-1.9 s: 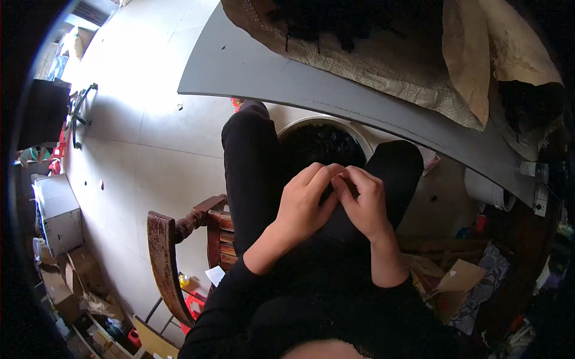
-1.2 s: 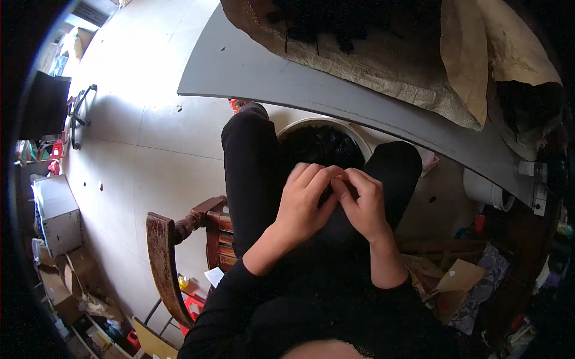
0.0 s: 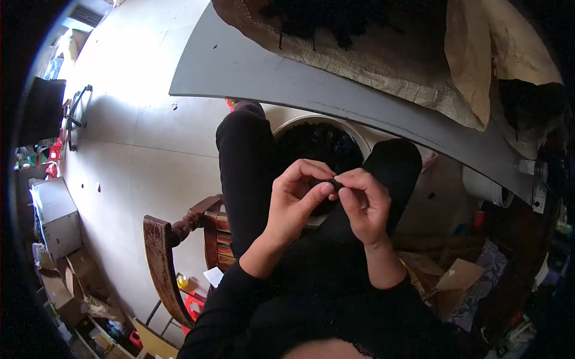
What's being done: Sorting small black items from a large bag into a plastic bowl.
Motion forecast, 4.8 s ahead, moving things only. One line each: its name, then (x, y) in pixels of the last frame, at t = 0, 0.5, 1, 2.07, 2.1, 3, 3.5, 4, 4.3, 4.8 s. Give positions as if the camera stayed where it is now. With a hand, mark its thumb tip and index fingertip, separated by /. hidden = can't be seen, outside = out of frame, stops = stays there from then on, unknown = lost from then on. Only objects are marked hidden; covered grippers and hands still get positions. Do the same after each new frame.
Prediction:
small black plastic piece: (333, 185) (304, 168) (276, 174) hidden hidden hidden hidden hidden hidden hidden
small black plastic piece: hidden hidden (323, 30) (323, 166) (322, 166) (332, 167) (329, 174) (328, 178) (324, 166) (288, 188)
left hand: (332, 187)/(327, 179) (291, 165)/(295, 161) (291, 164)/(284, 153) (321, 164)/(326, 162) (320, 166)/(326, 164) (312, 168)/(308, 166) (327, 189)/(315, 178) (331, 180)/(321, 171) (320, 166)/(317, 159) (287, 158)/(290, 167)
right hand: (338, 191)/(337, 180) (320, 90)/(314, 81) (320, 30)/(313, 19) (326, 160)/(339, 170) (324, 163)/(337, 171) (355, 160)/(337, 162) (346, 170)/(332, 165) (337, 180)/(328, 164) (334, 164)/(329, 147) (357, 24)/(358, 9)

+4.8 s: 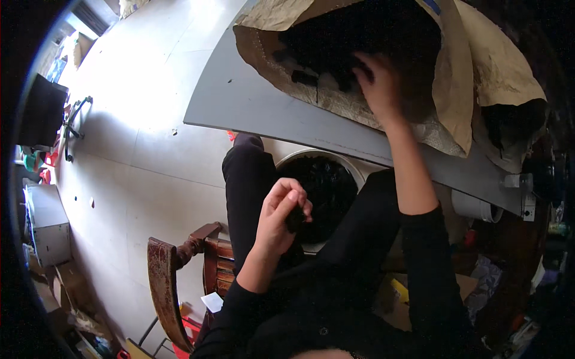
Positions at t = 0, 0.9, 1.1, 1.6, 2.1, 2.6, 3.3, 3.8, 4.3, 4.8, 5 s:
small black plastic piece: (361, 67) (334, 183) (337, 189) (342, 193) (359, 203) (347, 196) (296, 210) hidden hidden hidden hidden
small black plastic piece: (305, 79) (305, 79) (305, 79) (305, 79) (305, 79) (305, 79) (308, 82) (335, 182) (335, 202) (344, 195) (341, 189)
left hand: (295, 189)/(297, 198) (340, 206)/(315, 191) (340, 200)/(320, 186) (343, 199)/(334, 190) (348, 216)/(346, 188) (342, 205)/(342, 188) (285, 196)/(298, 195) (320, 195)/(324, 172) (335, 210)/(333, 193) (339, 201)/(338, 196) (339, 200)/(337, 192)
right hand: (356, 66)/(357, 52) (346, 180)/(338, 165) (346, 186)/(339, 181) (346, 196)/(347, 185) (372, 178)/(356, 186) (361, 193)/(351, 187) (313, 83)/(312, 69) (334, 185)/(318, 166) (349, 171)/(334, 172) (353, 180)/(344, 170) (349, 183)/(345, 175)

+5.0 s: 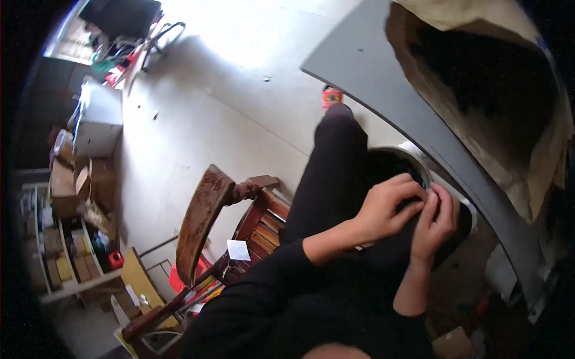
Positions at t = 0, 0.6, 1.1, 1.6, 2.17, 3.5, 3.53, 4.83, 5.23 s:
small black plastic piece: (426, 197) (432, 199) (428, 208) (427, 214) hidden hidden hidden hidden hidden
small black plastic piece: hidden hidden hidden hidden hidden (435, 199) (435, 200) (427, 233) (401, 243)
left hand: (419, 206)/(421, 198) (413, 201)/(424, 174) (418, 219)/(412, 205) (417, 221)/(414, 208) (410, 208)/(416, 184) (432, 207)/(428, 189) (432, 211)/(428, 192) (413, 254)/(432, 221) (392, 254)/(398, 236)
right hand: (433, 195)/(431, 186) (441, 194)/(438, 194) (438, 206)/(431, 198) (423, 218)/(426, 207) (479, 138)/(482, 130) (451, 195)/(440, 189) (450, 197)/(439, 191) (444, 224)/(434, 219) (399, 245)/(410, 228)

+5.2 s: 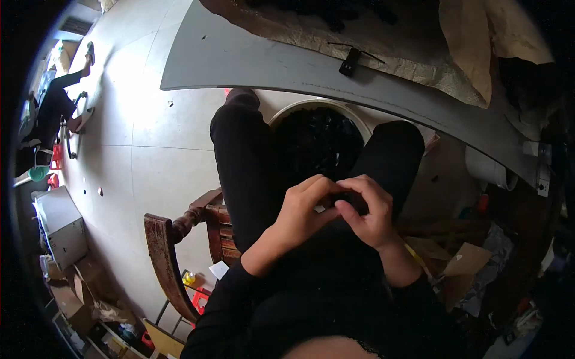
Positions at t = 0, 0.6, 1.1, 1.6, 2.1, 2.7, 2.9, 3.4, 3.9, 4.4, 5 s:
small black plastic piece: (341, 198) (313, 187) hidden hidden hidden hidden hidden hidden hidden hidden hidden
small black plastic piece: (350, 62) (350, 62) (316, 168) (329, 174) (332, 161) (333, 172) (335, 169) (329, 164) (289, 186) hidden hidden
small black plastic piece: hidden hidden hidden hidden hidden hidden hidden hidden (397, 23) (342, 128) (331, 154)
left hand: (340, 212)/(337, 192) (304, 181)/(307, 183) (320, 179)/(323, 155) (332, 179)/(333, 168) (324, 179)/(326, 141) (330, 181)/(323, 169) (329, 173)/(325, 162) (320, 161)/(318, 160) (293, 159)/(298, 159) (335, 147)/(325, 123) (336, 157)/(338, 147)
right hand: (338, 202)/(342, 179) (374, 76)/(364, 58) (324, 171)/(314, 161) (345, 156)/(338, 149) (331, 164)/(336, 161) (343, 170)/(332, 159) (342, 168)/(335, 157) (346, 147)/(338, 133) (392, 25)/(398, 10) (365, 127)/(350, 114) (341, 144)/(344, 154)

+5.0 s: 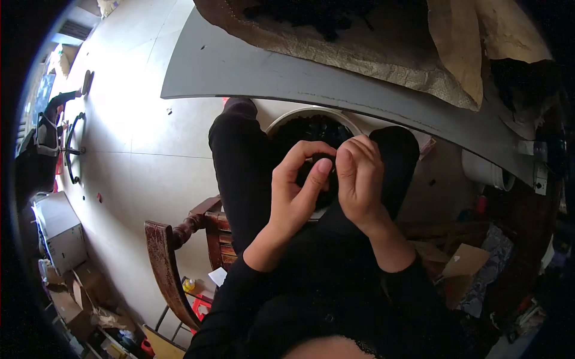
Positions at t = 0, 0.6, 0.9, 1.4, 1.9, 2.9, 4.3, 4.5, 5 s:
small black plastic piece: (326, 161) (335, 150) (331, 166) (330, 168) (330, 177) hidden hidden hidden hidden
small black plastic piece: hidden hidden hidden hidden hidden (345, 27) (321, 163) (323, 166) (314, 169)
left hand: (331, 164)/(333, 154) (331, 171)/(302, 132) (342, 186)/(321, 166) (339, 177)/(327, 164) (337, 183)/(325, 180) (321, 161)/(317, 142) (316, 163)/(318, 160) (317, 166)/(315, 163) (300, 162)/(306, 157)
right hand: (336, 151)/(339, 161) (348, 146)/(340, 143) (343, 166)/(332, 156) (347, 167)/(333, 156) (340, 182)/(329, 167) (351, 29)/(341, 11) (321, 166)/(331, 161) (328, 166)/(337, 161) (325, 175)/(329, 155)

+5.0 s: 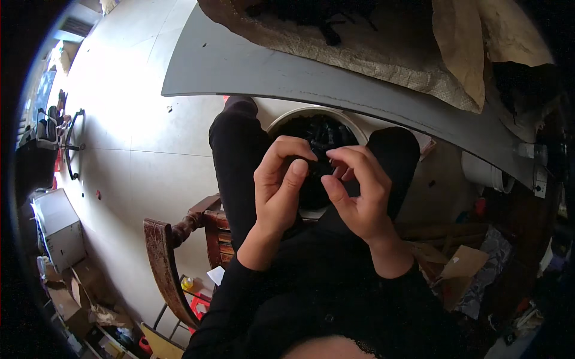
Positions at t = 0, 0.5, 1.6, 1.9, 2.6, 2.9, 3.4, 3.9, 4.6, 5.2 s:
small black plastic piece: (316, 168) (318, 174) (324, 188) (317, 183) (317, 204) (315, 210) (316, 238) (314, 225) (306, 216) hidden
left hand: (303, 161)/(309, 156) (315, 182)/(316, 166) (324, 194)/(328, 171) (317, 190)/(319, 167) (323, 214)/(322, 185) (320, 219)/(321, 191) (314, 241)/(314, 232) (316, 235)/(317, 212) (293, 219)/(306, 201) (313, 220)/(329, 204)
right hand: (327, 174)/(331, 155) (336, 187)/(338, 171) (334, 188)/(342, 184) (325, 180)/(334, 177) (328, 215)/(330, 202) (322, 218)/(325, 206) (323, 235)/(327, 233) (322, 227)/(321, 223) (432, 167)/(434, 161) (349, 43)/(356, 37)

